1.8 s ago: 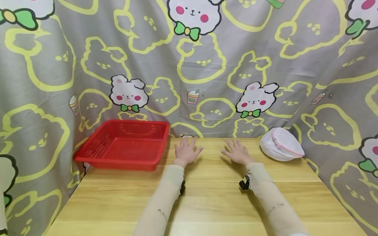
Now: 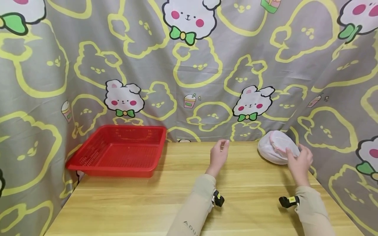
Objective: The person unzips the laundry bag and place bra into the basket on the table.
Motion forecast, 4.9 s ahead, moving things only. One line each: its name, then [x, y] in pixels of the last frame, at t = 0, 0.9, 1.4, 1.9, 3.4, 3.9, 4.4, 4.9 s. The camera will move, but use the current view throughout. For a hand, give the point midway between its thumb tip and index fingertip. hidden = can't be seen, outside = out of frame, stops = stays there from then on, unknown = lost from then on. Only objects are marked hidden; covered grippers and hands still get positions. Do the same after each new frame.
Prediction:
white mesh laundry bag with pink zipper: [278, 147] hidden hidden [267, 146] [251, 147] [243, 148] [235, 151] [226, 153]
left hand: [230, 142] [247, 148] [249, 147] [251, 144] [241, 145] [232, 146] [223, 150] [214, 153]

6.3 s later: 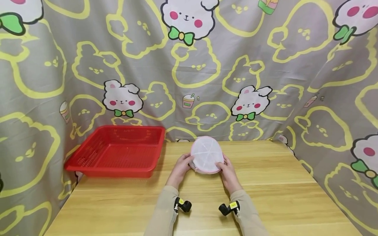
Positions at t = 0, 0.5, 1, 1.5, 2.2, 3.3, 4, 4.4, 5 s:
left hand: [193, 156] [191, 154] [186, 152] [185, 153] [188, 151] [192, 165] [190, 164] [189, 158] [189, 157]
right hand: [220, 160] [217, 161] [218, 164] [221, 164] [231, 152] [221, 154] stops

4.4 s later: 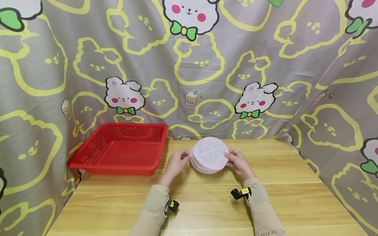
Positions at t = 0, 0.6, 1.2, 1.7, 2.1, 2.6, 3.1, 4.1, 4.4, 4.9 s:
left hand: [191, 157] [192, 155] [193, 156] [194, 156] [194, 157] [196, 159] [199, 161] [200, 163] stops

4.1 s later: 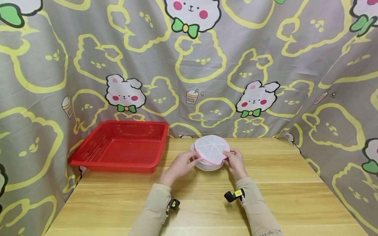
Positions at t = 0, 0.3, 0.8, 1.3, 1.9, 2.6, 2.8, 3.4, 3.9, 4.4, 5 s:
left hand: [200, 162] [201, 162] [201, 164] [196, 159] [189, 156] [188, 155] [187, 155] [186, 154] [186, 154] [188, 155] [190, 156]

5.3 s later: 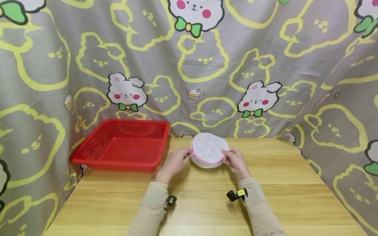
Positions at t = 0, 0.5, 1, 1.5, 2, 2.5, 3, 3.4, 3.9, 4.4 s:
left hand: [192, 157] [194, 159] [198, 161] [199, 162] [200, 164] [199, 161] [194, 160] [189, 158] stops

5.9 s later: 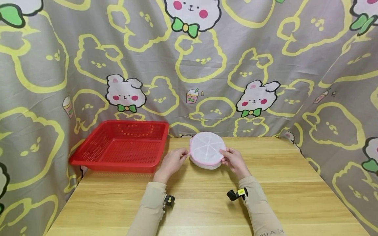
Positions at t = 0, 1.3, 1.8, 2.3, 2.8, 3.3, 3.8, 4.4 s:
left hand: [188, 157] [191, 158] [192, 159] [193, 161] [196, 162] [199, 164] [202, 166] [199, 163]

